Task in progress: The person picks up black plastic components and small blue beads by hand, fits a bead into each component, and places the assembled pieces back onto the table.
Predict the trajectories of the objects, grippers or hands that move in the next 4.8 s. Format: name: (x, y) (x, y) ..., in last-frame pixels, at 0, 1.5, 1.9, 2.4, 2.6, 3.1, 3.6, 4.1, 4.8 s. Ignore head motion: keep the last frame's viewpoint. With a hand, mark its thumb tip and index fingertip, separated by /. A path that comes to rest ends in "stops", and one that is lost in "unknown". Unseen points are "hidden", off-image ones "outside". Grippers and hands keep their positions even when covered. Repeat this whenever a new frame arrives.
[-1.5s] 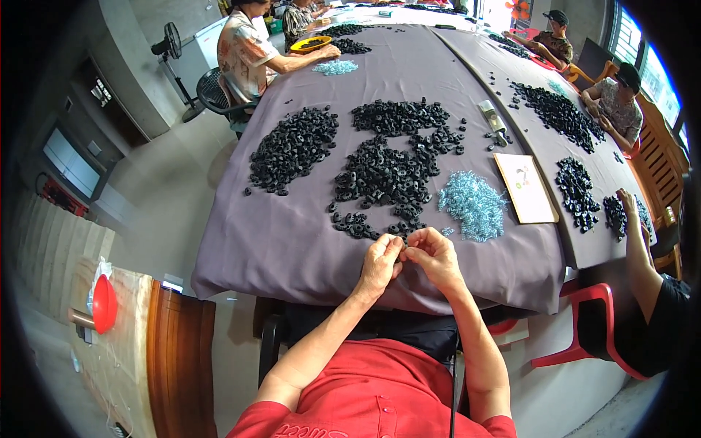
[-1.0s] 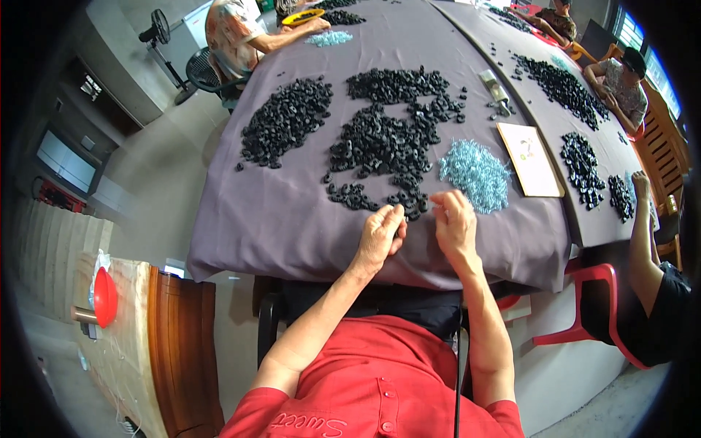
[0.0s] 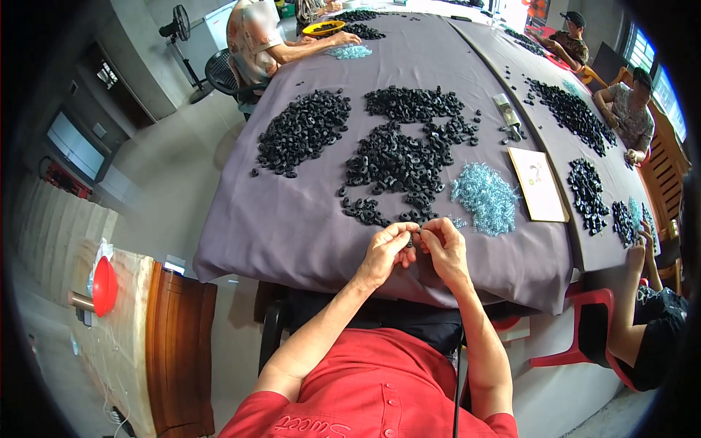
black plastic component: (411, 240) (331, 221) (309, 224) (281, 228) stops
black plastic component: hidden hidden hidden hidden hidden (395, 223) (396, 233) (396, 239) (396, 244)
small blue bead: hidden hidden hidden hidden hidden (413, 231) (406, 240) (399, 243) hidden
left hand: (407, 230)/(417, 231) (325, 212)/(327, 209) (305, 218)/(297, 213) (328, 199)/(325, 195) (344, 186)/(338, 184) (396, 229)/(393, 221) (390, 227)/(390, 223) (390, 232)/(391, 230) (390, 238)/(393, 236)
right hand: (424, 233)/(424, 231) (420, 237)/(422, 233) (419, 237)/(422, 234) (418, 238)/(420, 234) (416, 239)/(419, 235) (417, 237)/(418, 233) (409, 242)/(412, 237) (404, 245)/(408, 242) (400, 252)/(407, 248)

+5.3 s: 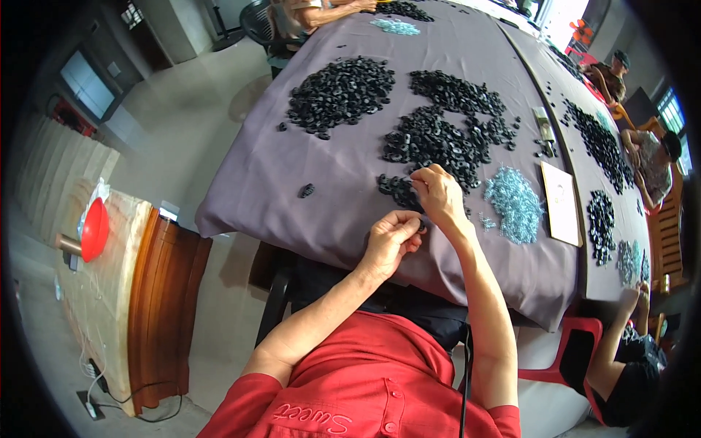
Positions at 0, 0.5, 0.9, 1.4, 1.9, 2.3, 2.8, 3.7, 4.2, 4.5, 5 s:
black plastic component: hidden hidden (437, 224) (424, 231) (423, 235) (425, 227) (425, 231) hidden hidden hidden hidden
left hand: (414, 218)/(418, 215) (415, 218)/(418, 213) (414, 216)/(417, 211) (417, 220)/(418, 213) (417, 221)/(420, 216) (415, 219)/(421, 213) (418, 224)/(421, 215) (424, 223)/(429, 219) (429, 232)/(432, 216) (429, 230)/(436, 218) (420, 228)/(428, 216)
right hand: (417, 181)/(417, 177) (419, 179)/(423, 175) (438, 226)/(438, 222) (427, 234)/(429, 233) (428, 236)/(430, 235) (430, 234)/(430, 230) (429, 234)/(432, 235) (427, 240)/(432, 236) (417, 250)/(427, 230) (416, 247)/(427, 226) (414, 245)/(421, 228)

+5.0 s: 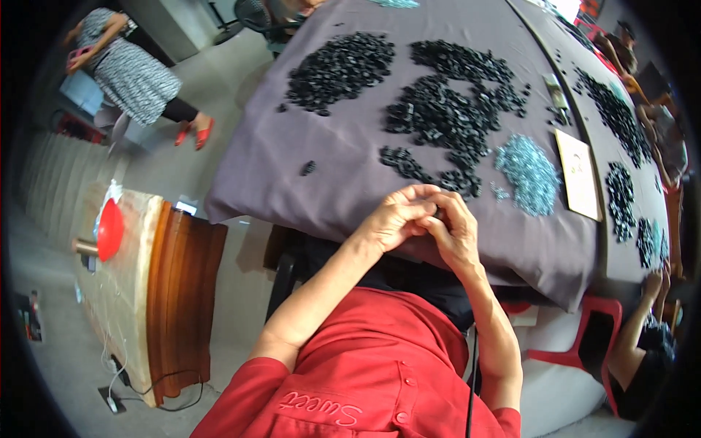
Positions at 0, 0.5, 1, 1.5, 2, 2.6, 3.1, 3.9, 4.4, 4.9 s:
left hand: (429, 203)/(438, 190) (403, 184)/(401, 174) (324, 168)/(322, 157) (328, 169)/(324, 160) (326, 168)/(323, 161) (336, 166)/(338, 155) (404, 168)/(403, 164) (424, 155)/(420, 152) (415, 152)/(411, 148) (409, 166)/(411, 156)
right hand: (424, 221)/(431, 202) (428, 222)/(440, 192) (467, 205)/(467, 199) (492, 188)/(496, 186) (504, 187)/(506, 182) (483, 196)/(488, 194) (480, 199)/(485, 195) unknown

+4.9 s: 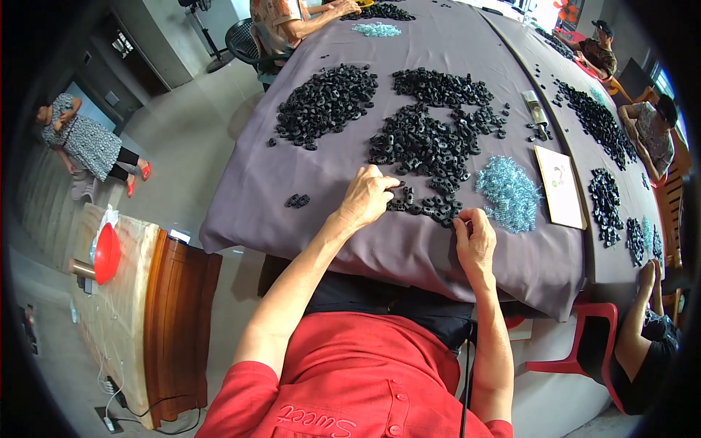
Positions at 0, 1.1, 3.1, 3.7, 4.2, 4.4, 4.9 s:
black plastic component: hidden (421, 233) (416, 219) (426, 227) stops
black plastic component: hidden hidden (426, 212) (429, 227) stops
small blue bead: (458, 217) (427, 229) hidden hidden hidden hidden hidden
left hand: (392, 194)/(393, 184) (422, 237)/(425, 227) (407, 218)/(412, 210) (418, 220)/(421, 217) stops
right hand: (460, 220)/(464, 217) (435, 232)/(433, 226) (434, 221)/(431, 211) (432, 232)/(431, 225) (430, 233)/(432, 232) stops

